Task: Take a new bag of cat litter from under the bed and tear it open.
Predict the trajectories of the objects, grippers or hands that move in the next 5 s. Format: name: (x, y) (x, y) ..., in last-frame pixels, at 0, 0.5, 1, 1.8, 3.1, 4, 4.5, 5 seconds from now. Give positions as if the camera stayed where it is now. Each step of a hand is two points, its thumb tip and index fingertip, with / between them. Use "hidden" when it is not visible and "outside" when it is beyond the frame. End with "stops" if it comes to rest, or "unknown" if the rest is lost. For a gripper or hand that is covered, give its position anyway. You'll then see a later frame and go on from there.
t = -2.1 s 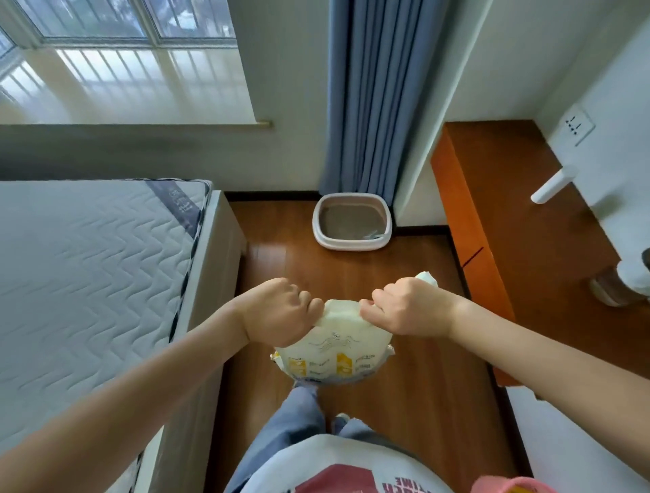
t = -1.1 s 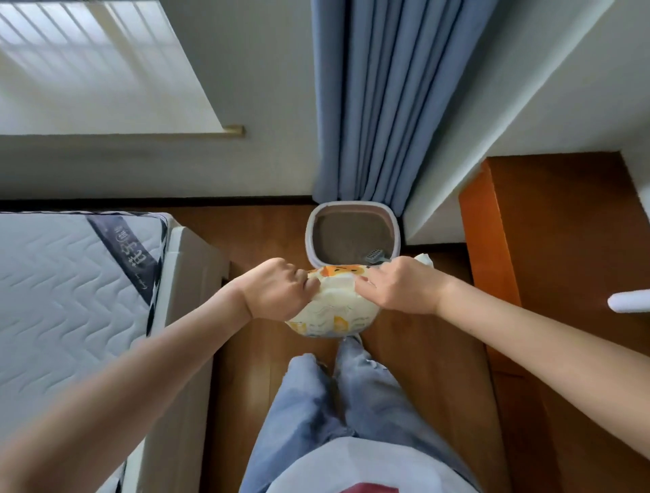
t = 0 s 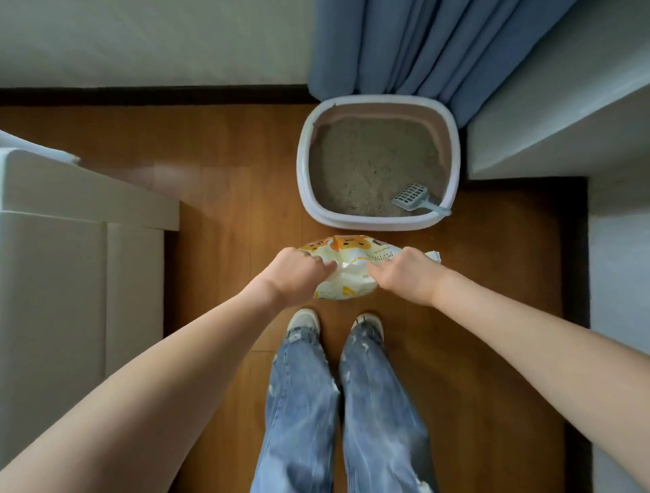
white and yellow cat litter bag: (348, 267) (347, 257) (346, 257) (348, 256) (351, 252) (333, 252) (261, 223) (225, 184)
left hand: (309, 267)/(327, 261) (316, 254)/(328, 247) (307, 267)/(318, 254) (335, 263)/(334, 237) (349, 250)/(340, 249) (330, 223)/(325, 241) (253, 196)/(249, 219) (214, 164)/(209, 186)
right hand: (417, 282)/(394, 278) (390, 265)/(378, 261) (379, 249)/(369, 243) (370, 263)/(362, 240) (355, 254)/(353, 257) (348, 277)/(343, 274) (278, 238)/(273, 233) (233, 200)/(231, 196)

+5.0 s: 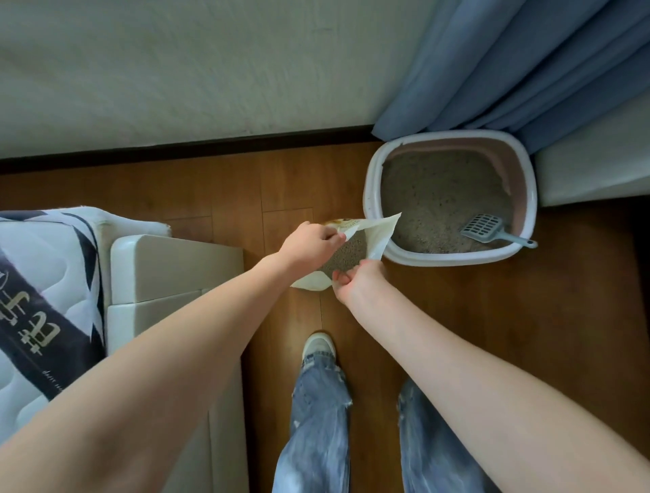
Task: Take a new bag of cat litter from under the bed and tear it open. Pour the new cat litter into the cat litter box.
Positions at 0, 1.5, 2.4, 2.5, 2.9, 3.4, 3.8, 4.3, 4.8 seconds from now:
white and yellow cat litter bag: (348, 250) (301, 239) (321, 257) (321, 262) (338, 255) (375, 248) (401, 230) (415, 220) (421, 215)
left hand: (337, 232)/(328, 252) (245, 224)/(247, 227) (288, 263)/(289, 257) (295, 276)/(286, 256) (319, 276)/(308, 256) (335, 264)/(341, 256) (363, 249)/(370, 240) (386, 230)/(391, 225) (408, 217)/(408, 216)
right hand: (363, 267)/(351, 261) (352, 201)/(353, 207) (307, 246)/(304, 255) (319, 249)/(318, 260) (340, 247)/(337, 258) (405, 231)/(397, 241) (451, 214)/(420, 212) (468, 200)/(449, 198) (486, 193)/(464, 188)

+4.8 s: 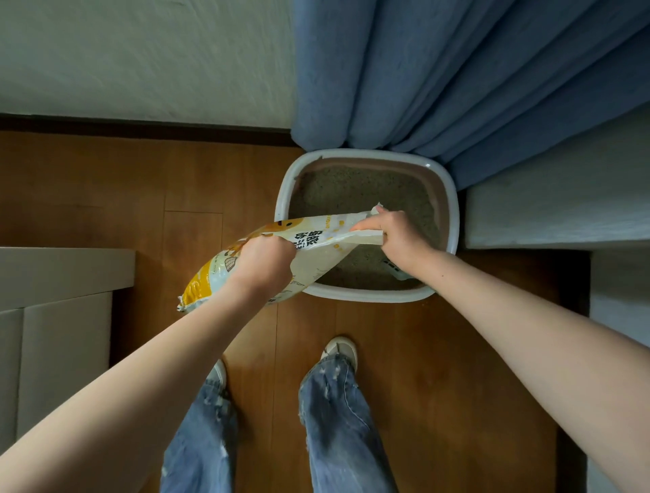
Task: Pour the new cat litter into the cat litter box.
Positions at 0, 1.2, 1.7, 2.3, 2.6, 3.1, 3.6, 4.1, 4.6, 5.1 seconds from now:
white and yellow cat litter bag: (295, 254) (275, 262) (266, 267) (276, 264) (277, 265) (277, 266) (277, 271) (302, 285) (296, 281) (295, 274)
left hand: (277, 254)/(284, 251) (280, 285)/(270, 246) (207, 311)/(198, 300) (215, 300)/(211, 304) (217, 299)/(212, 300) (309, 290)/(289, 237) (295, 280)/(304, 262) (311, 260)/(303, 265) (322, 238)/(315, 248) (328, 236)/(324, 239)
right hand: (372, 238)/(350, 228) (326, 242)/(319, 243) (332, 246)/(320, 246) (353, 244)/(339, 239) (353, 244)/(338, 240) (354, 246)/(341, 247) (344, 249)/(336, 247) (329, 235)/(343, 241) (364, 237)/(367, 234) (364, 220)/(366, 219)

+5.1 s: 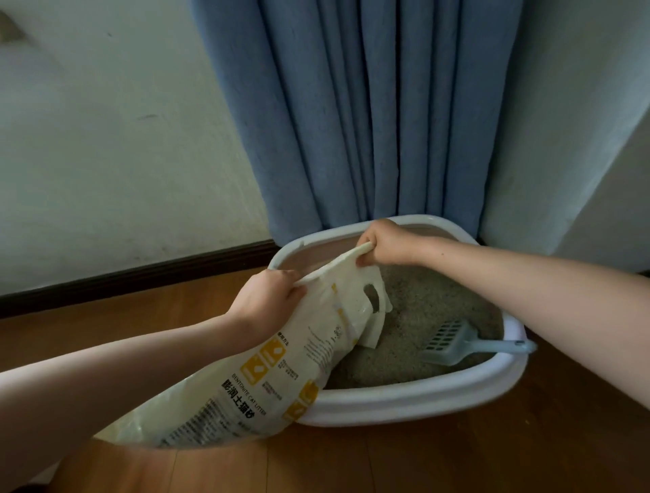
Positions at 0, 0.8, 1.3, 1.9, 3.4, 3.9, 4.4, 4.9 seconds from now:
white and yellow cat litter bag: (270, 363) (266, 364) (261, 361) (260, 359) (256, 358) (256, 360) (239, 346) (224, 344)
left hand: (303, 280)/(301, 290) (300, 275)/(297, 298) (289, 272)/(289, 298) (286, 273)/(282, 298) (281, 273)/(275, 301) (276, 277)/(276, 300) (230, 276)/(235, 294) (204, 278)/(207, 301)
right hand: (355, 267)/(358, 267) (362, 309)/(353, 305) (350, 301)/(341, 296) (355, 294)/(344, 288) (350, 312)/(343, 302) (368, 324)/(369, 316) (358, 288)/(361, 281) (338, 278)/(338, 273)

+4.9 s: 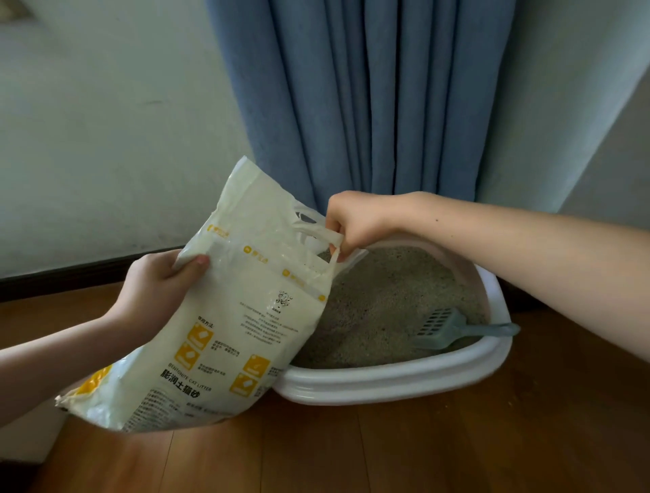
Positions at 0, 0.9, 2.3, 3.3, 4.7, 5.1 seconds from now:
white and yellow cat litter bag: (225, 320) (190, 309) (218, 303) (199, 302) (119, 329) (97, 338)
left hand: (208, 256)/(209, 279) (163, 252)/(169, 278) (196, 212)/(182, 244) (152, 216)/(145, 254) (29, 282)/(54, 299) outside/(14, 325)
right hand: (336, 261)/(336, 257) (305, 246)/(309, 241) (340, 263)/(332, 243) (341, 252)/(346, 263) (163, 238)/(170, 256) (103, 224)/(135, 254)

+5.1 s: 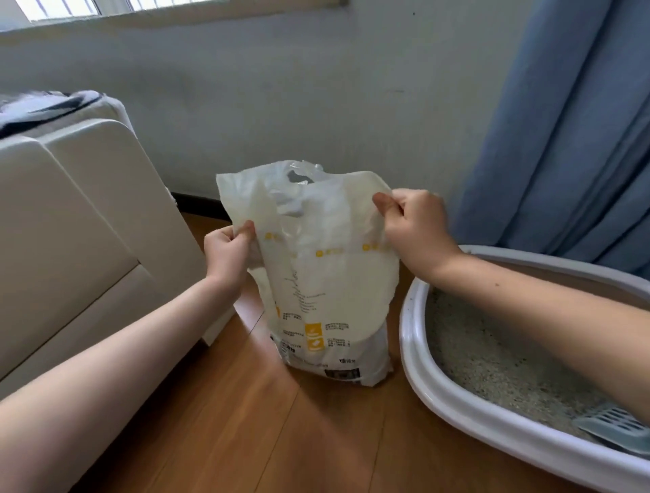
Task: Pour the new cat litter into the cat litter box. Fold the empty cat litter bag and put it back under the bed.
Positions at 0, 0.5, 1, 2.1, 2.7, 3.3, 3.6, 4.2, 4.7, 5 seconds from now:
white and yellow cat litter bag: (320, 280) (332, 277) (333, 269) (337, 269) (342, 279) (337, 281) (330, 289) (330, 301) (333, 283) (327, 255)
left hand: (250, 221)/(256, 242) (263, 228)/(270, 242) (262, 205)/(268, 233) (255, 209)/(264, 224) (320, 235)/(311, 163) (325, 267)/(333, 214) (309, 272)/(308, 262) (259, 320)/(285, 319) (283, 298)/(295, 307) (274, 270)/(288, 283)
right hand: (377, 192)/(394, 226) (410, 188)/(405, 216) (399, 198)/(395, 222) (416, 190)/(410, 207) (413, 224)/(414, 224) (354, 268)/(344, 200) (356, 266)/(355, 261) (411, 349)/(387, 319) (385, 301)/(368, 305) (387, 245)/(375, 263)

